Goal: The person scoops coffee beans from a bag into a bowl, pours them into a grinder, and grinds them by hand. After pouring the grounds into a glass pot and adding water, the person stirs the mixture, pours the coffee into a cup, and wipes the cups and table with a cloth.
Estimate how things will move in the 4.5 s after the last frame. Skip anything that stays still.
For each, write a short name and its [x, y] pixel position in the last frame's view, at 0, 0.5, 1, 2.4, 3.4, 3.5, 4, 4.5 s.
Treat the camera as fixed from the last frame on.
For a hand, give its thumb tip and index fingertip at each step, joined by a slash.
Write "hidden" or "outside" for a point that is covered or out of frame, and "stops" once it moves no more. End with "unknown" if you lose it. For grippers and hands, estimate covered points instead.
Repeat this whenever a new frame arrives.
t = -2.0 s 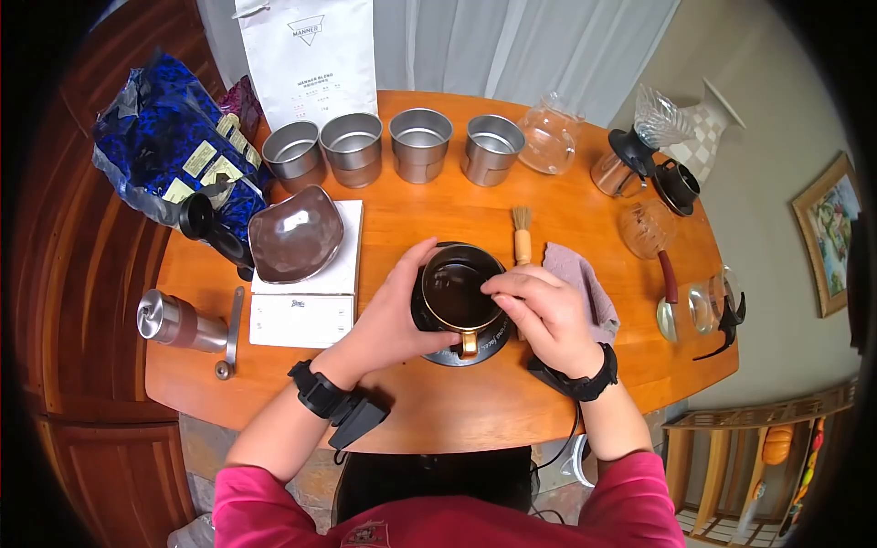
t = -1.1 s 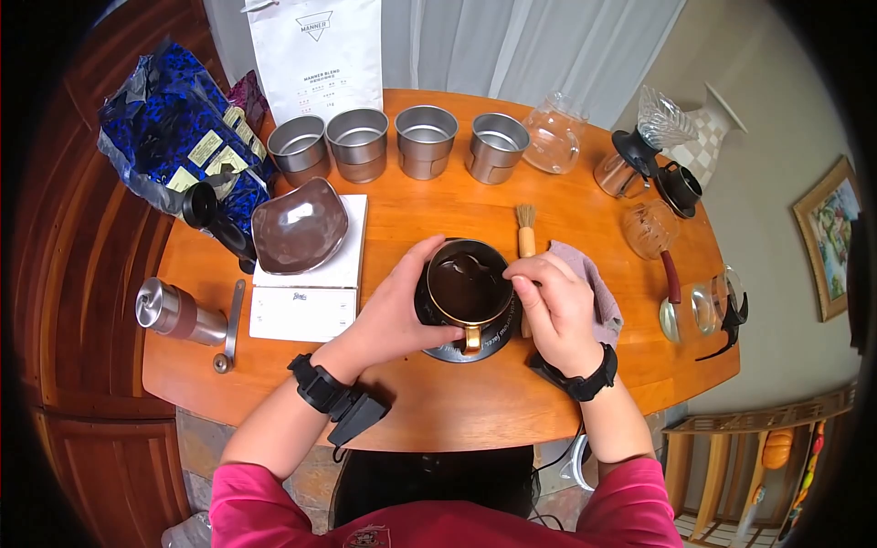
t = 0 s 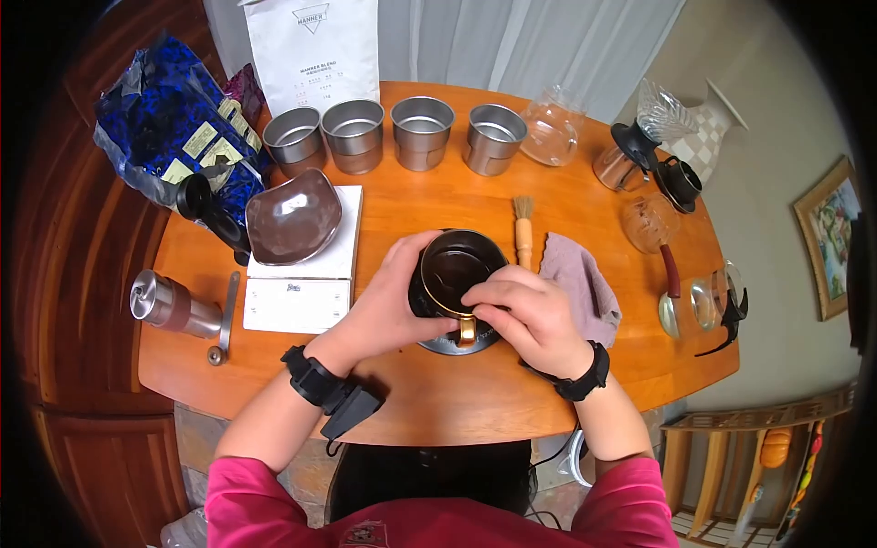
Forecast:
small dark stirring spoon: [462, 295] [488, 299] [499, 297] [476, 285] [492, 298] [476, 291] [484, 301] [500, 294]
right hand: [484, 309]/[481, 297] [505, 291]/[503, 291] [515, 287]/[513, 287] [499, 287]/[495, 285] [512, 296]/[508, 295] [495, 295]/[493, 289] [503, 303]/[498, 297] [514, 286]/[511, 284]

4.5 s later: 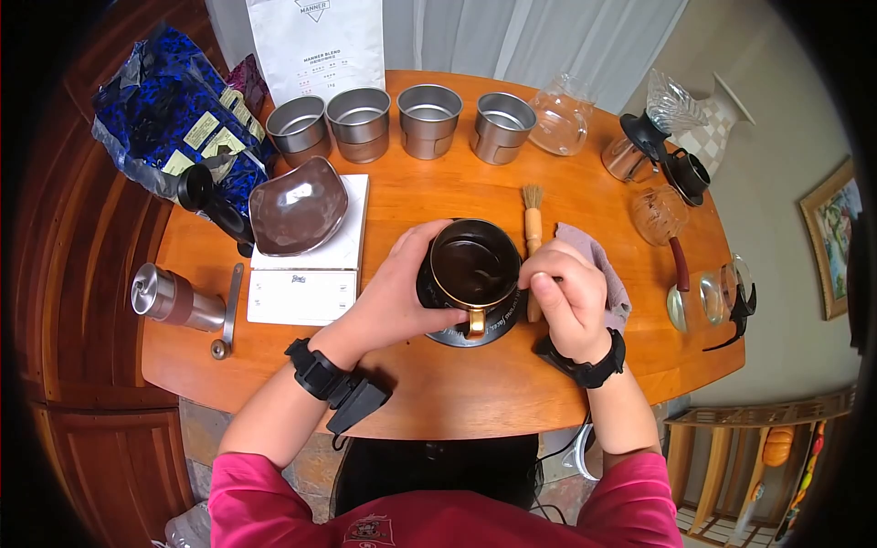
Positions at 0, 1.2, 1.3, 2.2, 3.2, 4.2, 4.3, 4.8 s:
small dark stirring spoon: [511, 285] [507, 265] [507, 264] [495, 261] [515, 283] [501, 261] [513, 261] [496, 264]

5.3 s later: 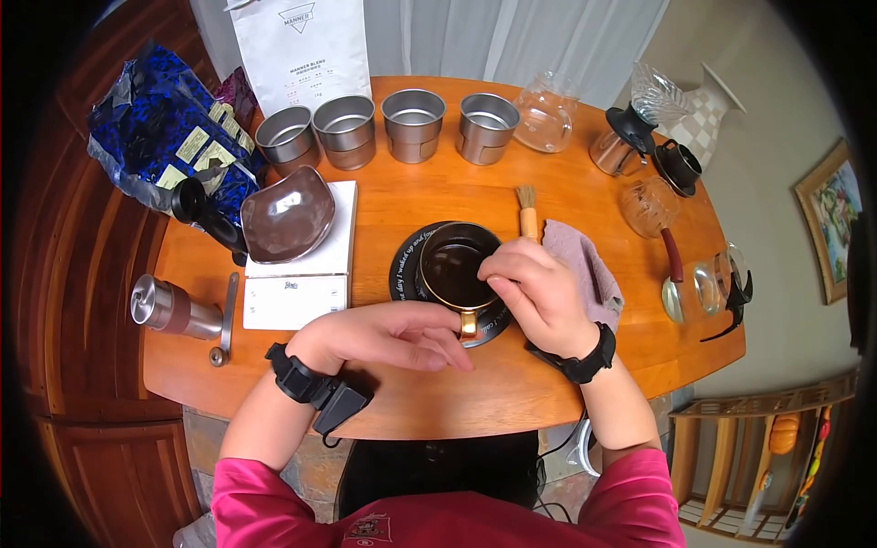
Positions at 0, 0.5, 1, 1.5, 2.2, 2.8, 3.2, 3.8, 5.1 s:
small dark stirring spoon: [476, 274] [478, 285] [486, 283] [498, 282] [475, 284] [473, 279] [497, 275] [481, 287] [490, 271]
right hand: [493, 280]/[491, 272] [496, 287]/[496, 282] [502, 279]/[500, 275] [513, 273]/[509, 272] [495, 286]/[492, 281] [493, 281]/[491, 274] [506, 272]/[506, 267] [498, 287]/[495, 282] [501, 278]/[497, 272]

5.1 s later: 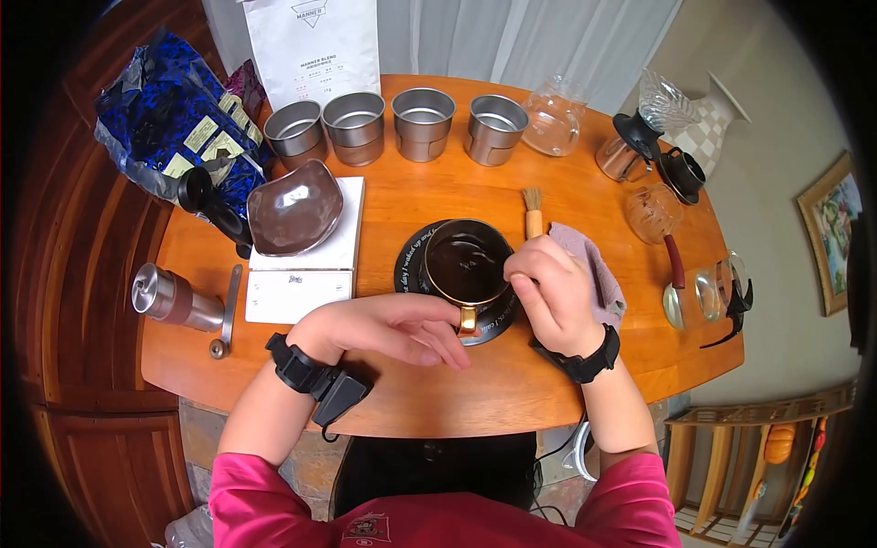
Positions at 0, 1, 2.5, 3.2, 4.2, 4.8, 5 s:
right hand: [508, 278]/[505, 272] [513, 275]/[513, 268] [502, 276]/[497, 267] [524, 270]/[521, 266] [524, 264]/[523, 260] [531, 260]/[526, 263] [507, 270]/[502, 268]

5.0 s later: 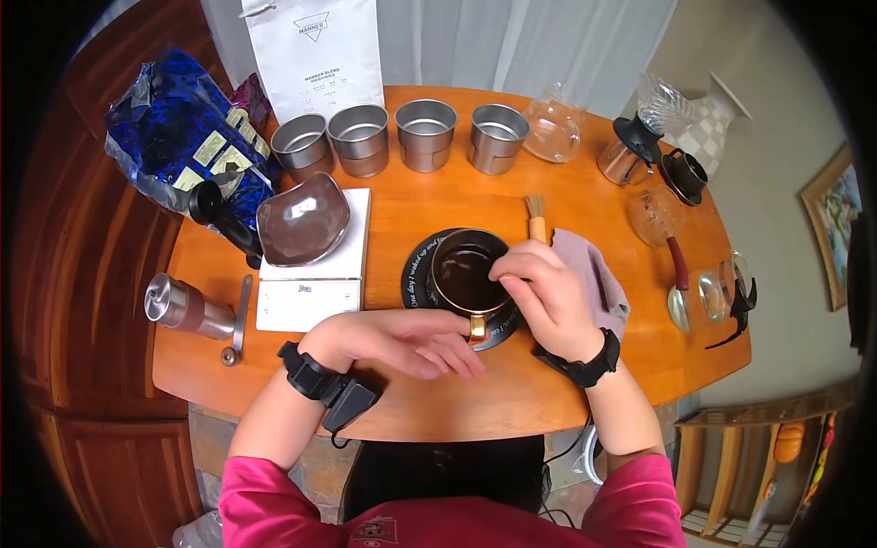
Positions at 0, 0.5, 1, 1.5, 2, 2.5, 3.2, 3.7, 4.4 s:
small dark stirring spoon: [486, 275] [508, 281] [504, 280] [500, 285] [501, 280] [502, 276] [492, 268] [497, 265] [504, 278]
right hand: [508, 277]/[504, 275] [527, 271]/[523, 271] [520, 276]/[516, 271] [513, 286]/[511, 279] [515, 279]/[513, 274] [519, 274]/[516, 270] [508, 276]/[506, 269] [511, 271]/[509, 266] [518, 277]/[514, 273]

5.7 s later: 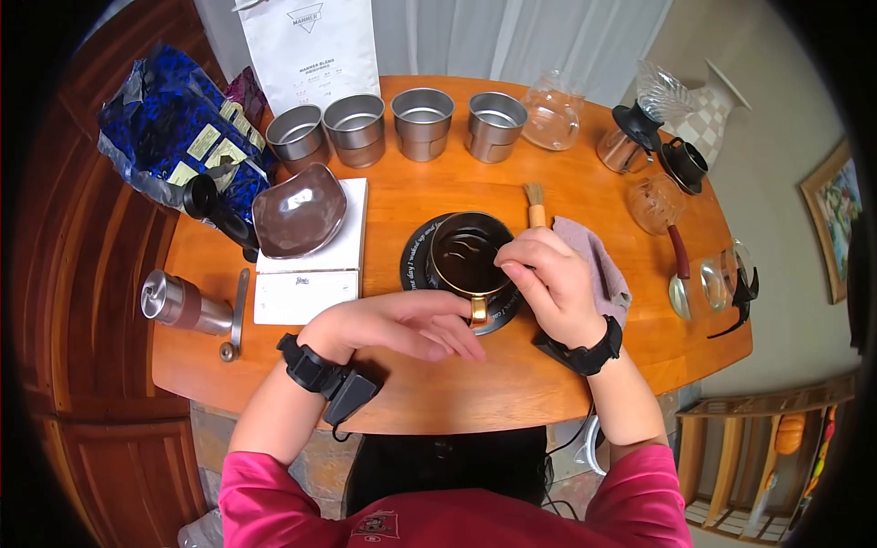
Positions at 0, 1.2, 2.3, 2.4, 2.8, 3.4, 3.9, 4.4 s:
small dark stirring spoon: [491, 262] [486, 265] [488, 266] [495, 251] [485, 281] [485, 275] [490, 278] [508, 276]

